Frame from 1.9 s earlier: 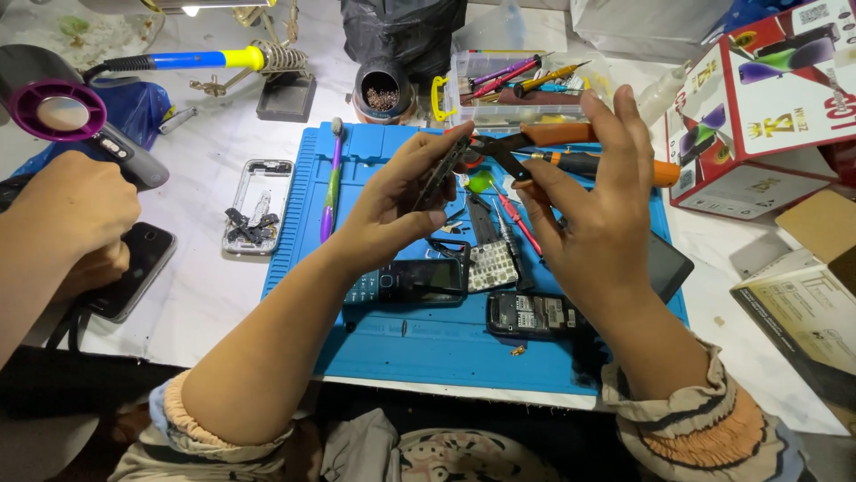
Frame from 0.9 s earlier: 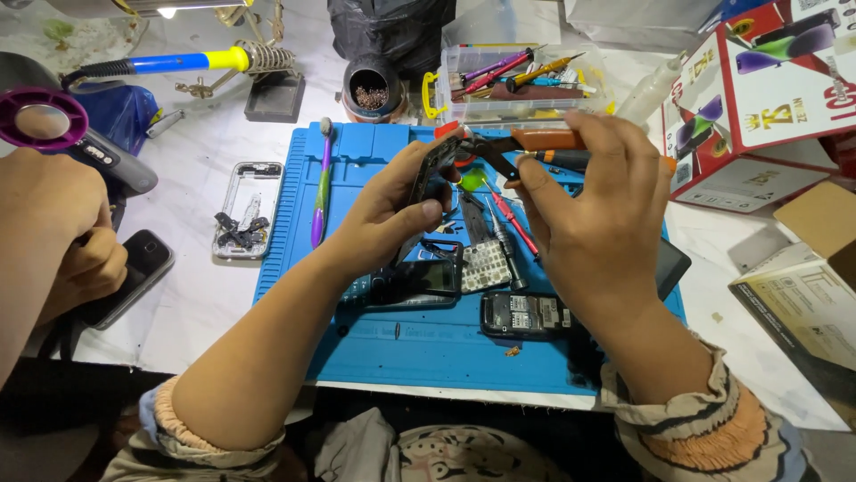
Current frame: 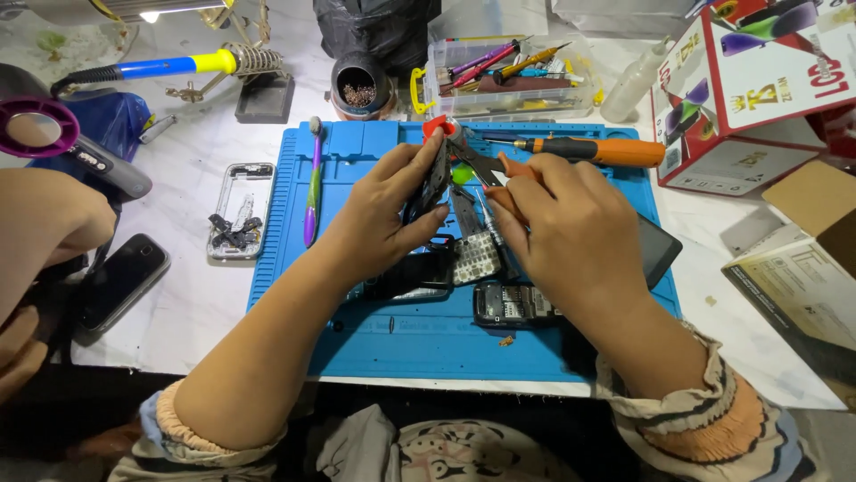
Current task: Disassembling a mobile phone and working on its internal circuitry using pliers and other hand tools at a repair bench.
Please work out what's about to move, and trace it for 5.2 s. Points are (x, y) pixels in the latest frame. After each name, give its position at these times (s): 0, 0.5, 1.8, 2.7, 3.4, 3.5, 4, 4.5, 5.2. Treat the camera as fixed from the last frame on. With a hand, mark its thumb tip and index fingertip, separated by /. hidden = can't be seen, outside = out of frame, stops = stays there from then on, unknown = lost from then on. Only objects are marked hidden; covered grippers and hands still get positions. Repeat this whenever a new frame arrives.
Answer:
phone circuit board with screen and white keypad plate: (431, 182) (430, 164) (407, 184) (418, 195) (414, 179) (418, 167) (433, 177) (440, 169) (430, 198)
orange-handled cutting pliers: (503, 178) (504, 176) (502, 174) (538, 139) (510, 150) (511, 149) (516, 161) (519, 168) (516, 189)
left hand: (445, 209)/(438, 133) (431, 191)/(441, 138) (412, 177)/(439, 145) (403, 175)/(444, 156) (415, 183)/(444, 149) (418, 188)/(441, 126) (445, 204)/(451, 134) (443, 198)/(452, 133) (438, 189)/(466, 187)
right hand: (492, 192)/(517, 197) (505, 173)/(516, 212) (511, 188)/(495, 150) (552, 171)/(530, 179) (507, 181)/(509, 177) (505, 180)/(507, 174) (515, 183)/(528, 183) (520, 196)/(547, 166) (501, 193)/(524, 212)

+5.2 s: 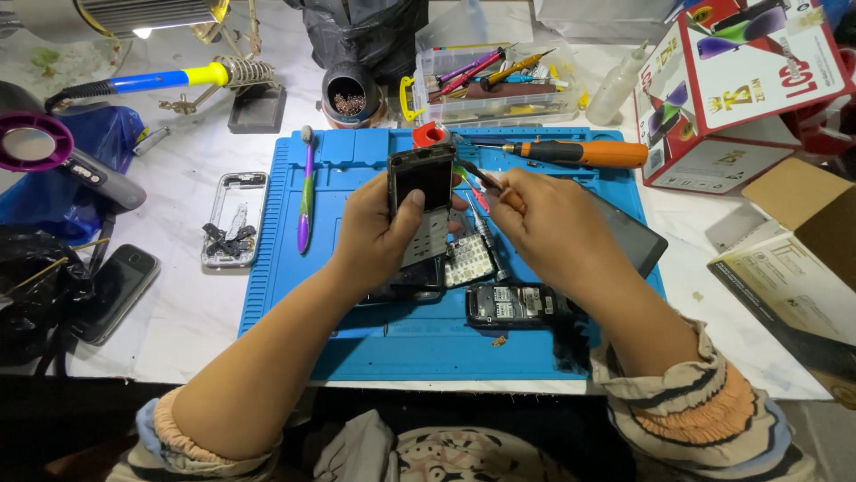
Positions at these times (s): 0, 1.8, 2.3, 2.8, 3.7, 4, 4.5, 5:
phone circuit board with screen and white keypad plate: (421, 205) (374, 201) (377, 203) (385, 207) (397, 215) (400, 218) (384, 195) (378, 195)
orange-handled cutting pliers: (506, 194) (501, 212) stops
left hand: (428, 196)/(456, 194) (357, 166)/(397, 165) (343, 156)/(411, 176) (362, 157)/(409, 164) (377, 170)/(431, 191) (381, 170)/(435, 193) (356, 151)/(412, 155) (336, 144)/(413, 149)

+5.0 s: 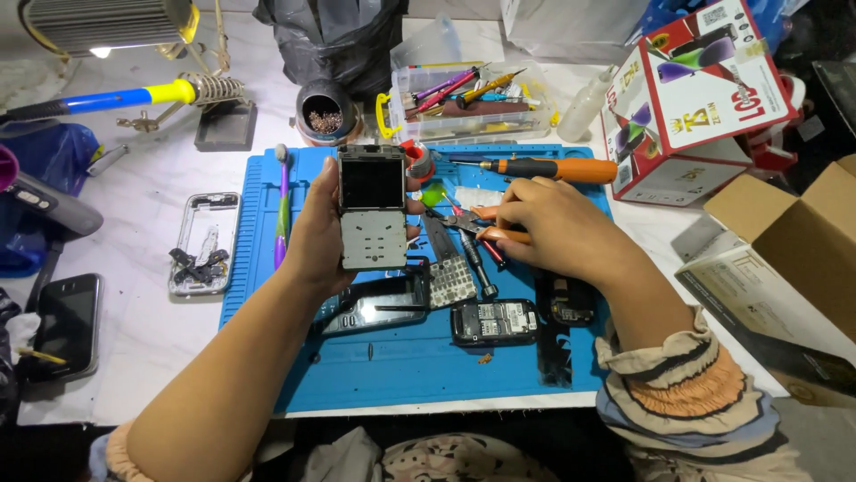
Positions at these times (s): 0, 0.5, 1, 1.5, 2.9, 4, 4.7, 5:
phone circuit board with screen and white keypad plate: (372, 208) (368, 201) (380, 200) (355, 181) (365, 188) (398, 207) (401, 200) (393, 197)
orange-handled cutting pliers: (492, 224) (496, 189) (487, 201) (463, 214) (465, 217) (480, 198) (484, 232) (477, 232)
left hand: (330, 157)/(406, 161) (320, 158)/(395, 155) (338, 164)/(396, 151) (315, 158)/(351, 119) (351, 163)/(343, 154) (363, 179)/(378, 168) (377, 185)/(390, 156) (393, 215)/(380, 163)
right hand: (502, 243)/(508, 237) (475, 204)/(506, 211) (469, 220)/(452, 224) (458, 234)/(443, 235) (469, 202)/(474, 238) (451, 242)/(451, 208) (461, 226)/(466, 211) (462, 228)/(449, 207)

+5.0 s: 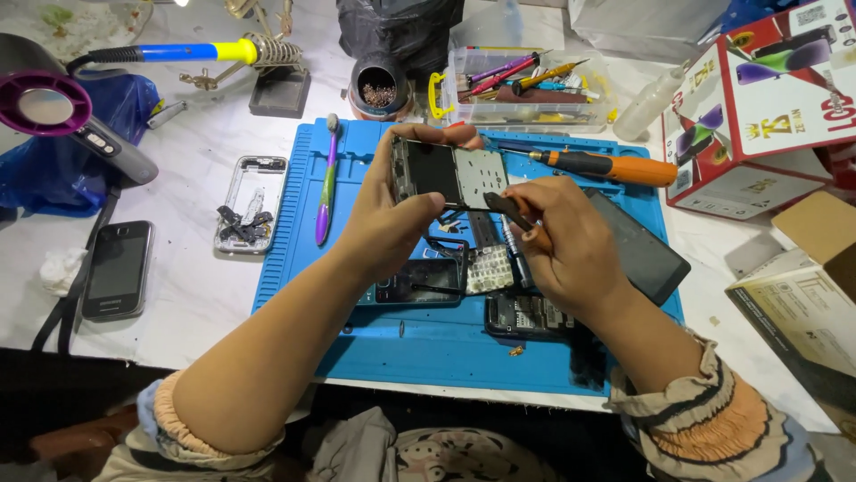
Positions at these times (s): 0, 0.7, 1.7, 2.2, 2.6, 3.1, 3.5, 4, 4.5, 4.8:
phone circuit board with screen and white keypad plate: (451, 175) (425, 155) (428, 161) (437, 173) (435, 172) (430, 160) stops
orange-handled cutting pliers: (527, 222) (512, 218) (509, 219) (502, 227) (499, 220) (504, 219) stops
left hand: (450, 193)/(441, 139) (411, 157)/(396, 128) (450, 175)/(401, 139) (459, 189)/(420, 152) (462, 181)/(415, 154) (450, 175)/(408, 143) (446, 176)/(407, 145) (439, 178)/(416, 145) (433, 170)/(413, 145) (428, 169)/(409, 145)
right hand: (519, 215)/(506, 192) (496, 229)/(505, 207) (497, 229)/(510, 207) (490, 237)/(500, 227) (485, 232)/(506, 226) (490, 222)/(493, 241) (488, 224)/(518, 202) (488, 232)/(517, 218) (491, 226)/(515, 225) (490, 224)/(512, 226)

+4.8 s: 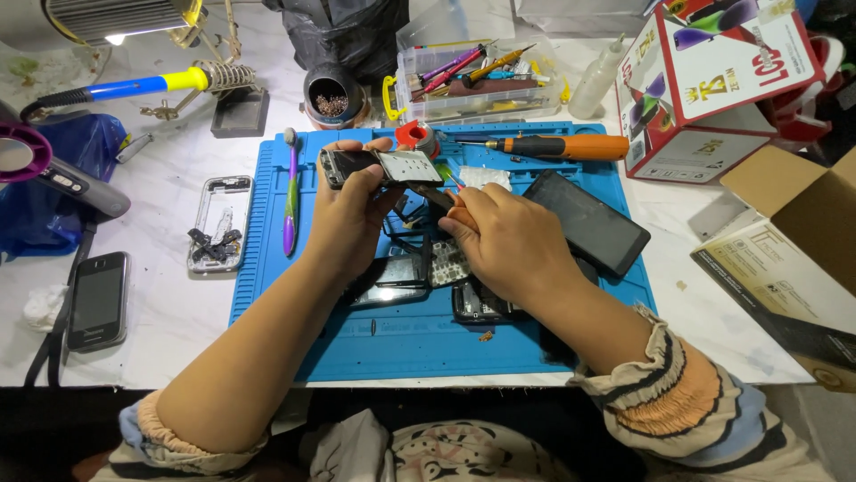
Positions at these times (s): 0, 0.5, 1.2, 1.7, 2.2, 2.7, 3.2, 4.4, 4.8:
orange-handled cutting pliers: (460, 209) (474, 201) (474, 209) (474, 212) (461, 209) (461, 208) (490, 201) (478, 219) (479, 214)
left hand: (377, 172)/(358, 151) (377, 159)/(367, 151) (384, 167)/(368, 136) (405, 178)/(372, 140) (412, 181)/(361, 148) (416, 188)/(369, 154) (393, 167)/(357, 146) (387, 187)/(371, 131) (373, 210)/(340, 91)
right hand: (440, 218)/(466, 217) (449, 201)/(470, 214) (452, 215)/(464, 202) (454, 220)/(476, 220) (436, 218)/(471, 227) (440, 215)/(470, 187) (470, 210)/(486, 200) (458, 219)/(435, 180) (458, 211)/(438, 167)

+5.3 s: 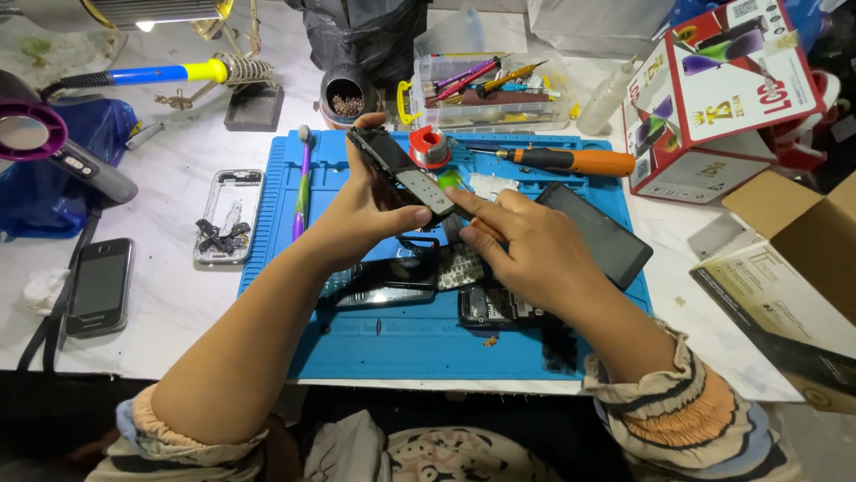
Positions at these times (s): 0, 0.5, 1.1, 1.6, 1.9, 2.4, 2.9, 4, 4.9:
phone circuit board with screen and white keypad plate: (400, 173) (402, 173) (371, 193) (366, 190) (371, 188) (379, 213) (370, 201) (361, 187) (418, 157)
orange-handled cutting pliers: (484, 226) (487, 227) (458, 236) (451, 232) (454, 237) (451, 258) (450, 242) (449, 229) (508, 176)
left hand: (430, 209)/(394, 119) (415, 212)/(400, 127) (335, 136)/(359, 126) (325, 143)/(347, 126) (329, 128)/(349, 119) (385, 145)/(401, 148) (349, 140)/(364, 134) (287, 133)/(350, 119) (374, 149)/(378, 121)
right hand: (467, 224)/(448, 184) (471, 230)/(453, 192) (440, 248)/(458, 197) (433, 246)/(446, 196) (436, 245)/(447, 194) (429, 268)/(444, 227) (430, 247)/(438, 195) (422, 240)/(430, 193) (508, 184)/(516, 162)

